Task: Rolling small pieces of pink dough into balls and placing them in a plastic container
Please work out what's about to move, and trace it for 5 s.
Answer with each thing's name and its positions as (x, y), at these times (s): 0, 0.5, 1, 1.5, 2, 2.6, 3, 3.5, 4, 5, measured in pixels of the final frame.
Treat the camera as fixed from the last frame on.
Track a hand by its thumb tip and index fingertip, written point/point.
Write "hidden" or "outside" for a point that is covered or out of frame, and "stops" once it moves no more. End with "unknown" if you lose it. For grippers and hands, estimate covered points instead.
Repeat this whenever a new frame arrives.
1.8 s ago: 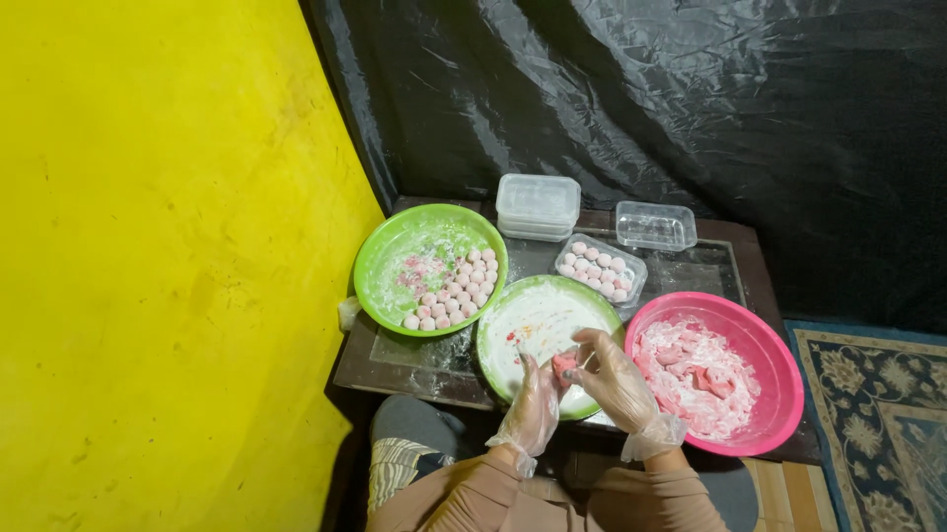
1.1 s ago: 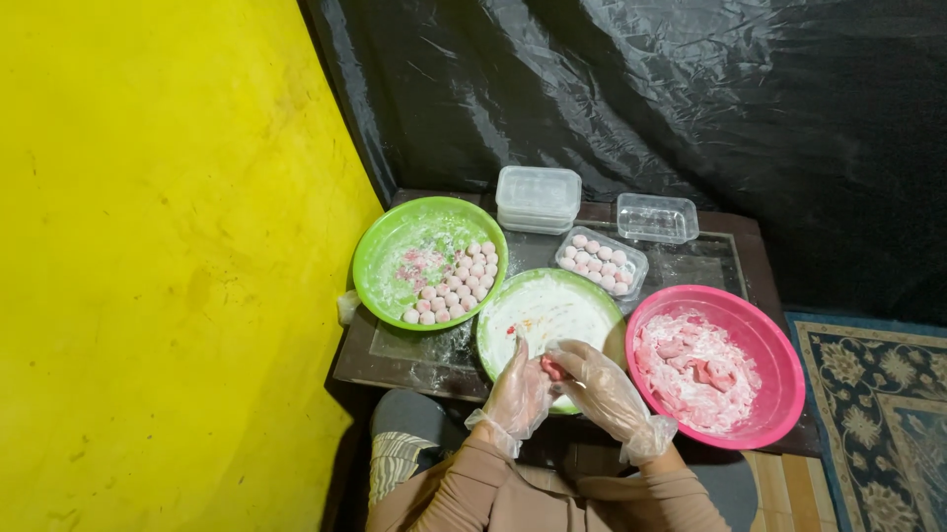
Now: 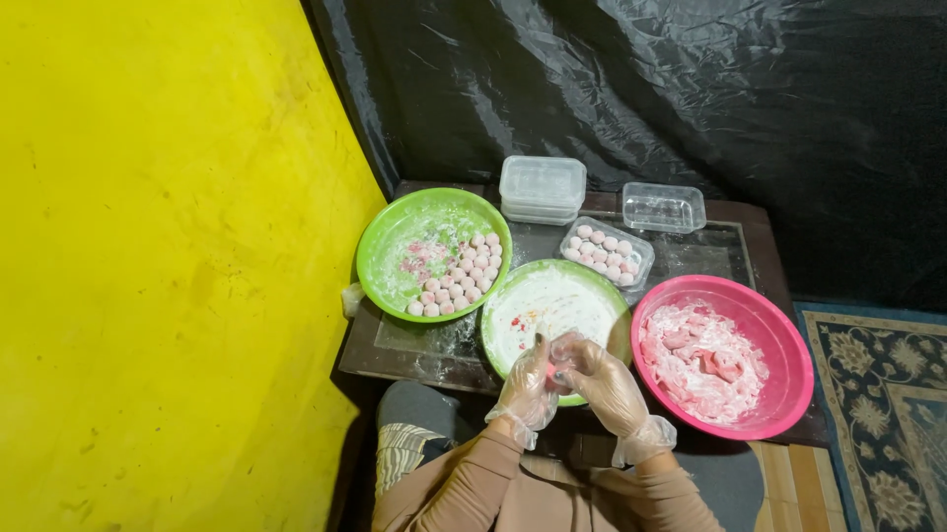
left hand: (538, 332)/(577, 351) (502, 326)/(551, 319) (508, 330)/(553, 329) (510, 332)/(559, 330) (502, 336)/(558, 332) (513, 356)/(544, 330) (511, 372)/(531, 332) (514, 376)/(517, 335) (500, 404)/(494, 352) (490, 392)/(499, 333)
right hand: (556, 370)/(554, 357) (538, 371)/(531, 359) (541, 366)/(527, 354) (530, 368)/(521, 346) (535, 383)/(520, 362) (525, 361)/(524, 316) (522, 356)/(537, 314) (521, 364)/(534, 320) (520, 378)/(539, 331) (516, 374)/(535, 329)

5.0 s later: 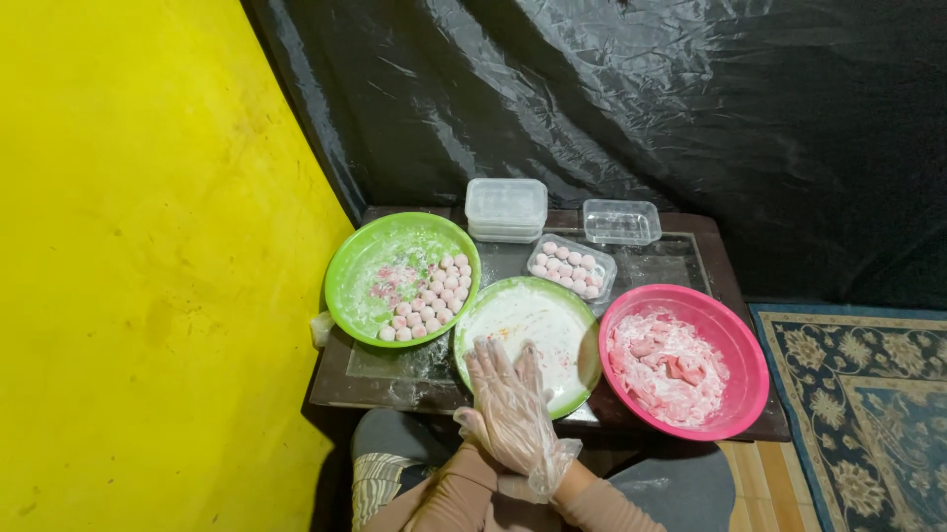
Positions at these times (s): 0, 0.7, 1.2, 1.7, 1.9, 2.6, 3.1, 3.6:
left hand: (459, 407)/(466, 348) (438, 362)/(503, 328) (449, 364)/(496, 321) (433, 377)/(483, 327) (442, 419)/(448, 355) (428, 353)/(498, 323) (448, 380)/(457, 328) (429, 354)/(495, 327)
right hand: (486, 388)/(502, 342) (475, 405)/(484, 344) (475, 357)/(489, 307) (474, 404)/(486, 341) (459, 401)/(467, 345) (495, 379)/(507, 332) (456, 378)/(472, 326) (499, 371)/(510, 326)

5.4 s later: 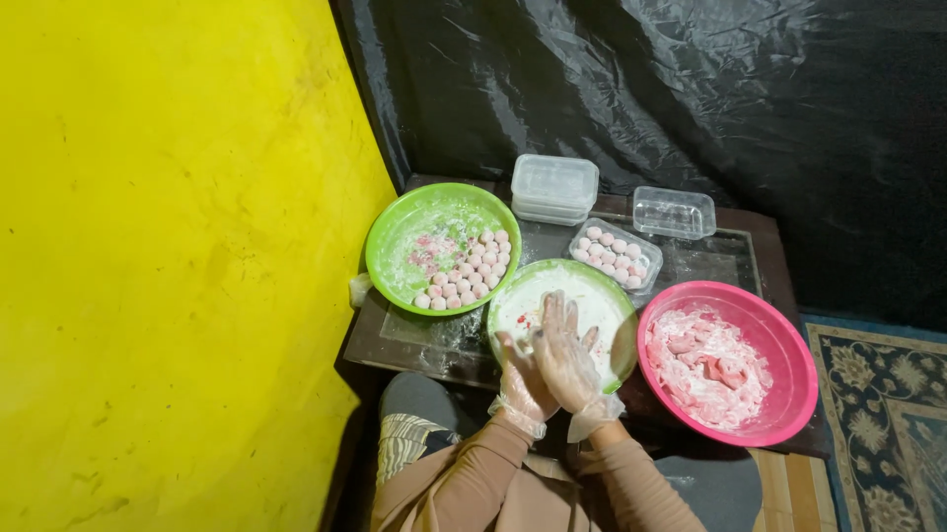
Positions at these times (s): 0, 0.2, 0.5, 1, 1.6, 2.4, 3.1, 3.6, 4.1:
small pink dough ball: hidden (549, 372) (543, 364) (572, 336) (544, 350) (514, 337) stops
left hand: (485, 333)/(541, 298) (489, 321)/(564, 305) (493, 322)/(554, 312) (504, 322)/(509, 308) (492, 346)/(481, 329) (486, 341)/(484, 327) (480, 334)/(480, 318) stops
right hand: (550, 332)/(552, 292) (569, 313)/(558, 286) (545, 363)/(541, 336) (571, 334)/(563, 326) (539, 357)/(541, 337) (546, 338)/(543, 336) (519, 356)/(510, 345) (543, 315)/(561, 290) (560, 348)/(569, 356)

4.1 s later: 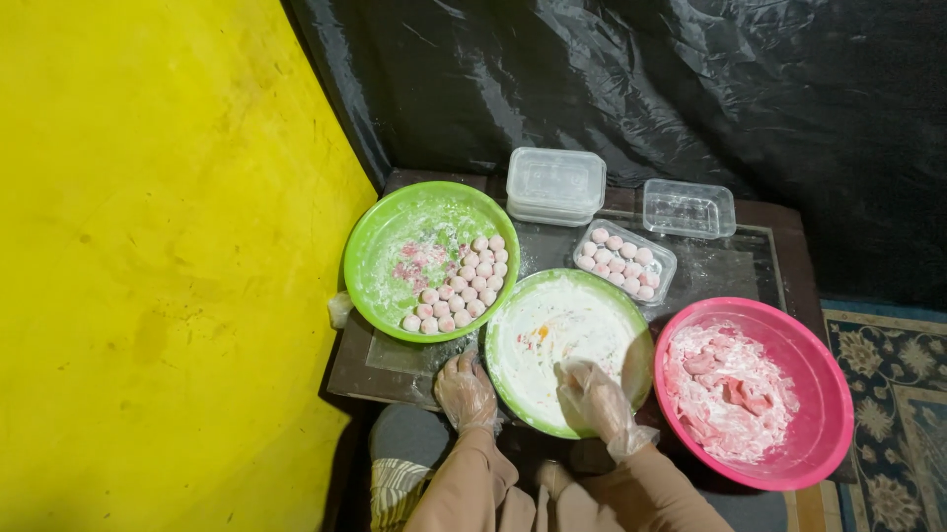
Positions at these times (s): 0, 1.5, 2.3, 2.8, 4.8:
right hand: (564, 380)/(573, 388) (573, 365)/(568, 365) (556, 355)/(559, 356) (574, 344)/(565, 334) (564, 389)/(553, 387)

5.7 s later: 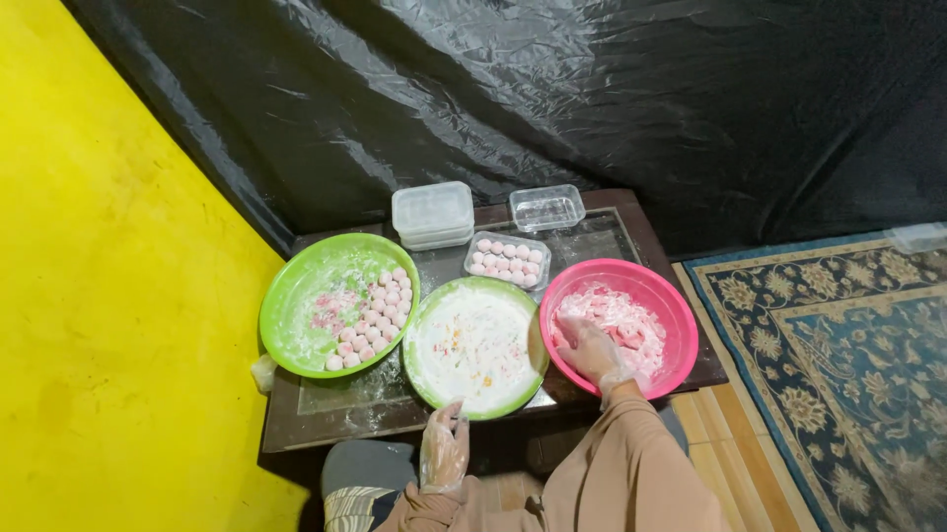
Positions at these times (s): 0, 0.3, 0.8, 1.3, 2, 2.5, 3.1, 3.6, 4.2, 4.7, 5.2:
small piece of pink dough: hidden hidden hidden hidden (598, 339) (595, 352) (597, 351) (600, 353) (594, 355) (598, 359) (596, 363)
left hand: (462, 418)/(460, 402) (457, 420)/(456, 404) (453, 419)/(454, 403) (455, 418)/(455, 403) (512, 386)/(518, 373) (593, 357)/(593, 357) (607, 357)/(602, 344) (583, 366)/(587, 363) (586, 361)/(578, 365) (585, 362)/(577, 364) (592, 356)/(585, 362)
right hand: (558, 344)/(560, 325) (563, 339)/(566, 340) (585, 344)/(568, 320) (571, 337)/(584, 333) (601, 352)/(591, 333) (582, 361)/(588, 346) (591, 356)/(586, 350) (575, 359)/(581, 341) (593, 353)/(589, 347) (583, 371)/(583, 344) (596, 363)/(595, 359)

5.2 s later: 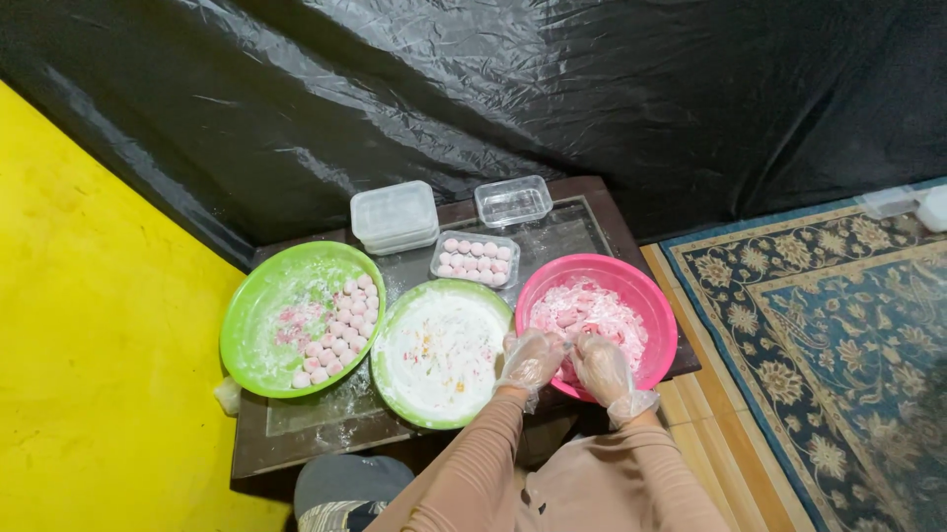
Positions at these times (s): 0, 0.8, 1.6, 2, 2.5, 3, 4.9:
small piece of pink dough: (571, 349) (608, 342) (508, 366) (465, 371) (463, 375) (469, 372) (449, 373)
left hand: (567, 343)/(560, 349) (508, 324)/(542, 327) (522, 383)/(496, 339) (461, 377)/(461, 358) (447, 369)/(461, 375) (466, 383)/(470, 377) (427, 375)/(465, 367)
right hand: (571, 349)/(570, 345) (626, 327)/(614, 322) (505, 351)/(510, 332) (472, 380)/(464, 354) (455, 381)/(452, 360) (467, 345)/(470, 376) (458, 377)/(441, 355)

